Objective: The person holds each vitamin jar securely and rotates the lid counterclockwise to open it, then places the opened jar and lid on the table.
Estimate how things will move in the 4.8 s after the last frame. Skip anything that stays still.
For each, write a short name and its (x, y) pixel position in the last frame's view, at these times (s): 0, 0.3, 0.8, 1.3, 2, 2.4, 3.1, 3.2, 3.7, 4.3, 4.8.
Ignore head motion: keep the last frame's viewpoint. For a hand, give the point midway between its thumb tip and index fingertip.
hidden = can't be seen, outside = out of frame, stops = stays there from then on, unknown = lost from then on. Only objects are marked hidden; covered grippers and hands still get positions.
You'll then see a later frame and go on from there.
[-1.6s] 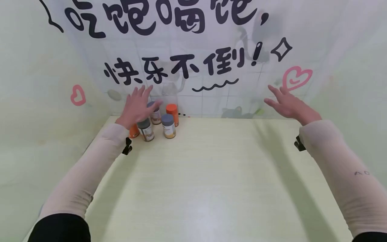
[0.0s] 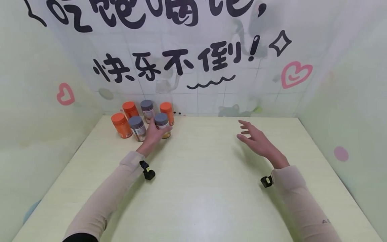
vitamin jar with white label: (164, 129) (165, 130) (178, 137) (189, 143) (197, 149) (203, 154) (205, 155) stops
gray jar lid: (161, 118) (162, 119) (177, 126) (191, 132) (203, 139) (209, 144) (213, 147) stops
left hand: (158, 120) (161, 122) (176, 129) (189, 137) (199, 146) (205, 152) (208, 155) (208, 156) stops
right hand: (233, 128) (228, 131) (223, 132) (219, 134) (212, 133) (210, 133) (207, 137) (206, 139) (209, 150) stops

